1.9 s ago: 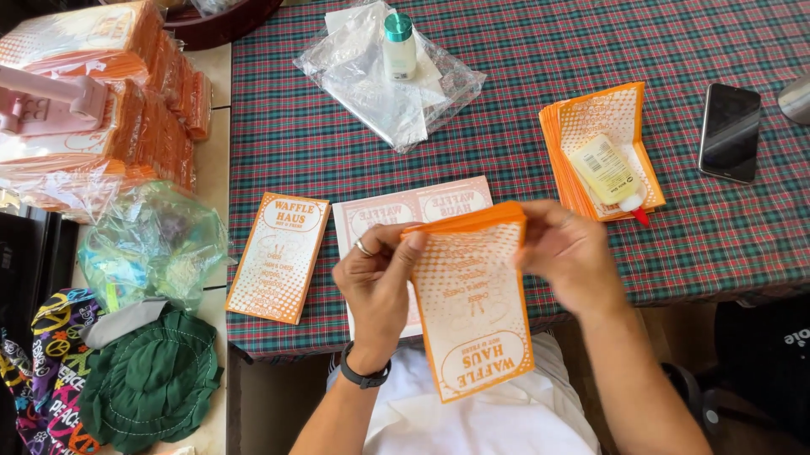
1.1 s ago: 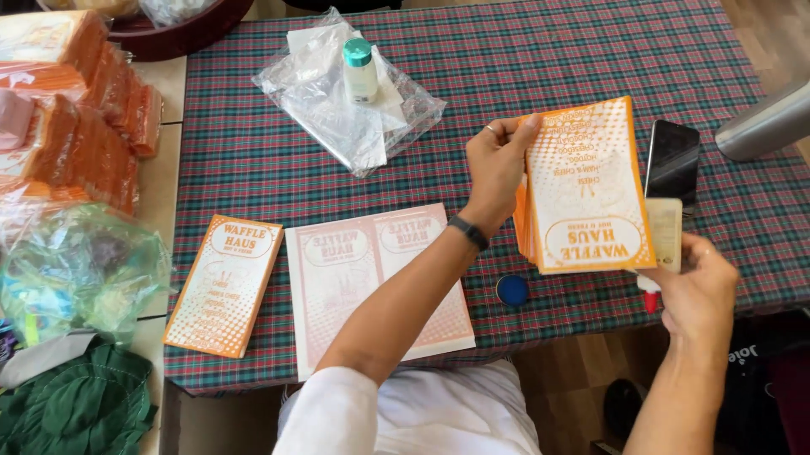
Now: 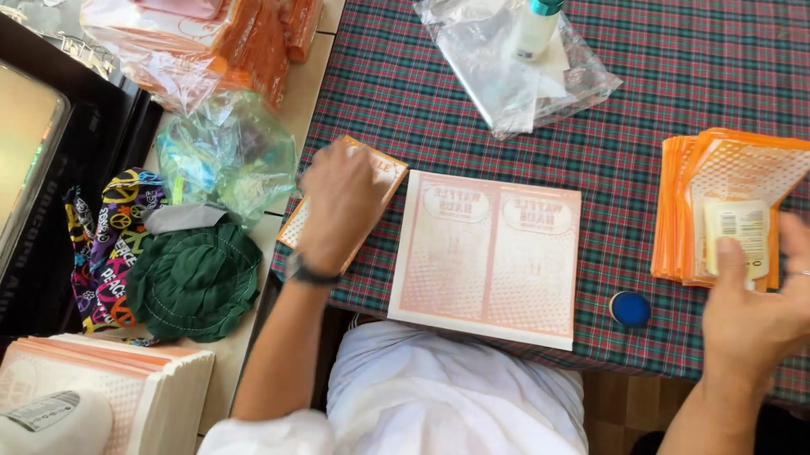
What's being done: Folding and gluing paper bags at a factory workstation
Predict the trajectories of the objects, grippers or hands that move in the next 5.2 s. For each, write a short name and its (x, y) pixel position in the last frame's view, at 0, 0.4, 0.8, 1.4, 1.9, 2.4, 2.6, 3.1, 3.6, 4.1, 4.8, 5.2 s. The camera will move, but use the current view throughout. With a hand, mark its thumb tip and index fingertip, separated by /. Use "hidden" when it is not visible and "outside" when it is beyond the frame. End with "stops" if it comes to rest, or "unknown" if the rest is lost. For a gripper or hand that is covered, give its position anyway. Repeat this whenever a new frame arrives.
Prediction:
orange Waffle Haus paper bag: (344, 202) (337, 199) (332, 197) (338, 203) (338, 203) (338, 203) (338, 203) (338, 203) (341, 194) (331, 195) (371, 57) (373, 57)
stack of unfolded printed sheets: (487, 259) (487, 259) (485, 253) (488, 251) (499, 257) (534, 252) (540, 239) (525, 223) (437, 84) (408, 65) (409, 64) (403, 55)
left hand: (391, 185)/(371, 175) (360, 245)/(356, 235) (342, 233)/(344, 232) (431, 266)/(391, 232) (427, 255)/(418, 240) (448, 261)/(436, 239) (455, 260)/(446, 241) (442, 230)/(436, 222) (372, 251)/(350, 224) (338, 236)/(342, 230) (390, 105)/(374, 89) (402, 116)/(381, 91)
right hand: (718, 238)/(776, 232) (506, 283)/(506, 267) (534, 292)/(559, 254) (543, 274)/(594, 242) (551, 267)/(580, 247) (556, 270)/(592, 235) (548, 266)/(599, 223) (571, 238)/(590, 224) (473, 102)/(491, 78) (444, 59)/(449, 48) (442, 56)/(455, 34) (435, 43)/(455, 18)

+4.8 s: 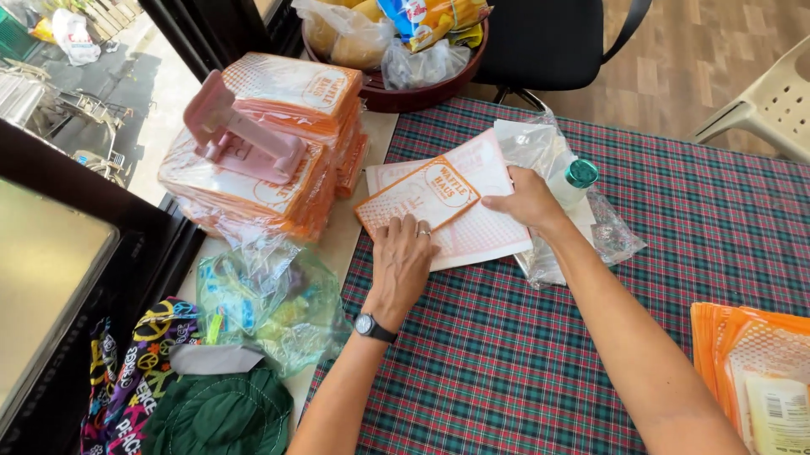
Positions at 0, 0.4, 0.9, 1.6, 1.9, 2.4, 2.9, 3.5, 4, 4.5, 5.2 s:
thick stack of folded orange paper bags: (757, 377) (757, 377) (757, 377) (757, 377) (757, 377) (761, 367) (778, 378) (781, 364) (604, 381) (572, 397) (580, 390)
glue bottle with red nozzle: (778, 417) (778, 417) (778, 417) (778, 417) (778, 417) (789, 414) (790, 414) outside outside stops
small bottle with teal cap: (572, 183) (572, 183) (570, 176) (475, 177) stops
left hand: (434, 247)/(420, 232) (442, 254)/(424, 230) (447, 251)/(429, 231) (466, 247)/(456, 219) (625, 339)/(607, 313) (790, 375)/(722, 342) (808, 392)/(720, 332) (760, 356)/(733, 291) (593, 397)/(646, 375) (554, 423)/(589, 405) outside/(598, 399)
right hand: (481, 202)/(492, 181) (476, 192)/(494, 170) (559, 177)/(569, 147) (544, 216)/(563, 165) outside (783, 414)/outside (793, 412)/(808, 394) outside outside (690, 425)/(577, 408) (604, 405)/(620, 373)

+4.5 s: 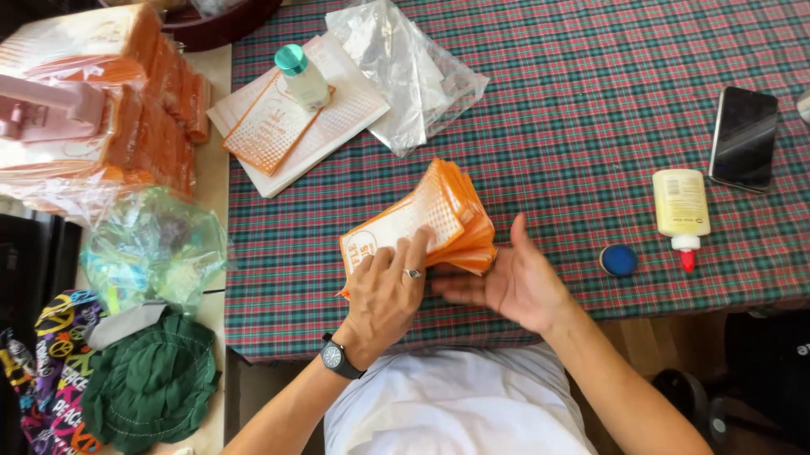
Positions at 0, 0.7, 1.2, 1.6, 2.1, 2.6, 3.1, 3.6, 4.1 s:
thick stack of folded orange paper bags: (418, 230) (432, 225) (446, 215) (444, 215) (444, 207) (455, 206) (453, 202) (458, 205) (457, 208)
left hand: (415, 259)/(424, 227) (461, 269)/(433, 221) (490, 271)/(453, 187) (493, 275)/(456, 189) (491, 271)/(457, 186) (454, 274)/(463, 167) (450, 261)/(467, 150) (452, 274)/(461, 166) (449, 273)/(461, 162)
right hand: (523, 214)/(451, 246) (458, 230)/(480, 203) (488, 202)/(518, 146) (452, 231)/(467, 154) (459, 234)/(474, 157) (490, 195)/(506, 144) (510, 191)/(521, 173) (508, 204)/(521, 177) (497, 199)/(526, 185)

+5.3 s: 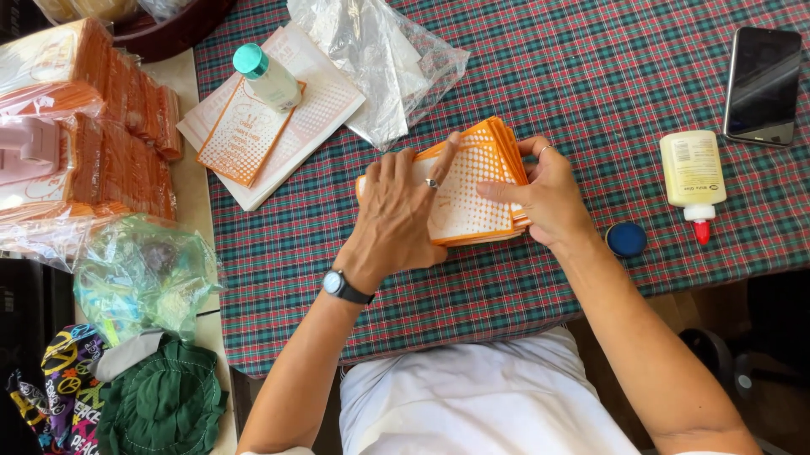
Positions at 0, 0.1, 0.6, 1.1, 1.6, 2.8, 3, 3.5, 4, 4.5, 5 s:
glue bottle with red nozzle: (692, 172) (692, 172) (692, 172) (692, 172) (692, 172) (610, 254) (593, 244) (582, 231) (581, 235) (589, 257) (594, 273)
orange Waffle Haus paper bag: (437, 193) (444, 192) (455, 244) (464, 283) (464, 283) (458, 280) (461, 285) (460, 281) (457, 273) stops
left hand: (436, 256)/(454, 140) (445, 252)/(462, 142) (473, 279)/(482, 227) (510, 336)/(496, 281) (476, 311)/(476, 302) (500, 298)/(490, 265) (498, 293)/(485, 264) (505, 303)/(480, 253) (505, 305)/(478, 242) stops
right hand: (469, 196)/(501, 154) (473, 190)/(510, 151) (542, 229)/(556, 190) (543, 309)/(537, 295) (702, 200)/(732, 183) (601, 270)/(630, 248) (586, 262)/(613, 241) (574, 247)/(601, 230) (575, 249)/(601, 235) (585, 273)/(606, 246) (592, 295)/(608, 265)

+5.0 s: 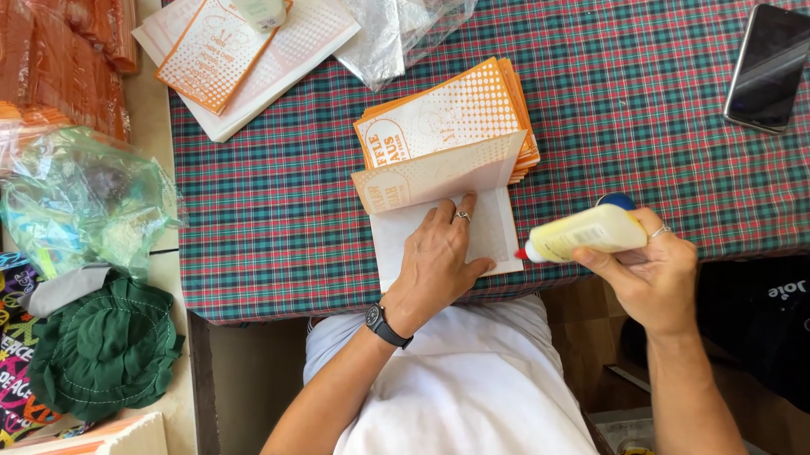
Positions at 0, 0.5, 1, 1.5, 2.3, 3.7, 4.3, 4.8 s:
glue bottle with red nozzle: (585, 235) (568, 260) (451, 284) (613, 204) (583, 206) stops
orange Waffle Haus paper bag: (443, 222) (442, 225) (443, 219) (443, 241) stops
left hand: (490, 265)/(469, 195) (479, 240)/(464, 223) (465, 206)/(465, 238) (474, 301)/(476, 289) (403, 290)/(410, 282) (445, 283)/(448, 263) (384, 239)/(388, 199) (455, 270)/(447, 225)
right hand: (580, 257)/(599, 229) (561, 276)/(584, 250) (440, 292)/(455, 270) (613, 204)/(619, 186) (510, 270)/(501, 276) (511, 281)/(504, 206) (511, 280)/(500, 204) (504, 267)/(502, 207)

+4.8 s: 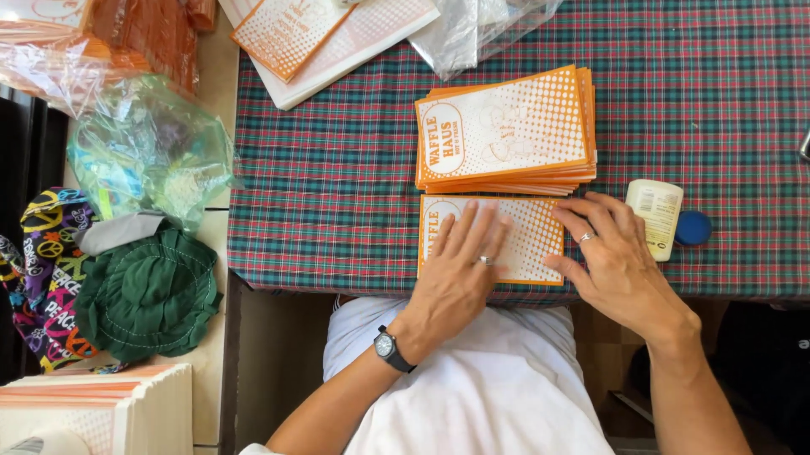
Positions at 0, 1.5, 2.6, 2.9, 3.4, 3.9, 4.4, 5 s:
glue bottle with red nozzle: (653, 219) (653, 219) (647, 220) (694, 205) (635, 219) (637, 216) (665, 268) (572, 276)
orange Waffle Haus paper bag: (491, 239) (309, 195) stops
orange Waffle Haus paper bag: (499, 123) (495, 238) (499, 235) (491, 233) (489, 215) (488, 220) (488, 215) (490, 213)
left hand: (500, 268)/(500, 221) (478, 294)/(473, 250) (506, 285)/(525, 290) (517, 243)/(526, 223) (532, 256)/(524, 201) (534, 287)/(525, 199) (533, 283)/(523, 198) (524, 231)/(513, 217)
right hand: (547, 272)/(555, 212) (509, 280)/(510, 261) (638, 238)/(680, 197) (661, 227)/(702, 186) (613, 234)/(648, 215) (614, 229)/(648, 214) (639, 285)/(674, 260) (544, 286)/(573, 268)

